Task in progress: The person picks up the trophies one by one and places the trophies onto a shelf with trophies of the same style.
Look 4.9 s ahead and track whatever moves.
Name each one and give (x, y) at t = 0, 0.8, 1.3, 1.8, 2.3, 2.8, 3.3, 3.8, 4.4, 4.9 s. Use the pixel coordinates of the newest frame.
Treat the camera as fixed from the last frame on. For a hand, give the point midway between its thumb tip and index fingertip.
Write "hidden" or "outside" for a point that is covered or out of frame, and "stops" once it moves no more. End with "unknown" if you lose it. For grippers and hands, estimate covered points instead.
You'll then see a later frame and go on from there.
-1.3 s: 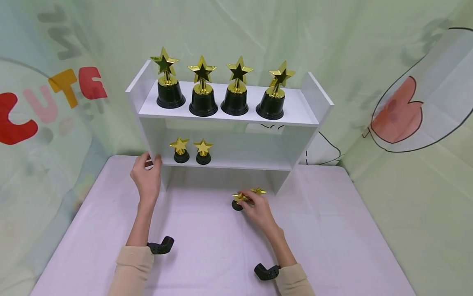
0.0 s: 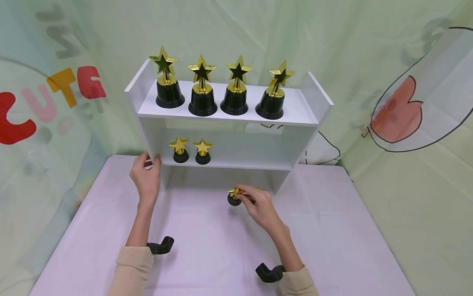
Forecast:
small gold star trophy: (235, 197) (229, 175) (228, 158) (225, 154) stops
right hand: (247, 193) (241, 171) (238, 153) (236, 147) (237, 147) (255, 152) (263, 176) (267, 186) (266, 191) (268, 192)

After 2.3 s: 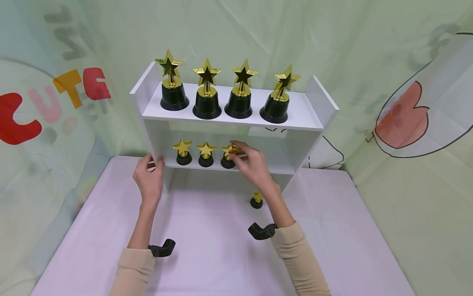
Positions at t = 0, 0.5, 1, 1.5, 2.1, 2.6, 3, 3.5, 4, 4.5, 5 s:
small gold star trophy: (256, 200) (256, 200) (256, 200) (256, 200) (257, 199) (259, 200) (259, 204) (258, 207) (258, 199) (257, 180) (257, 162)
right hand: (240, 150) (258, 155) (266, 179) (270, 190) (269, 194) (271, 195) (271, 198) (269, 201) (270, 194) (270, 173) (271, 156)

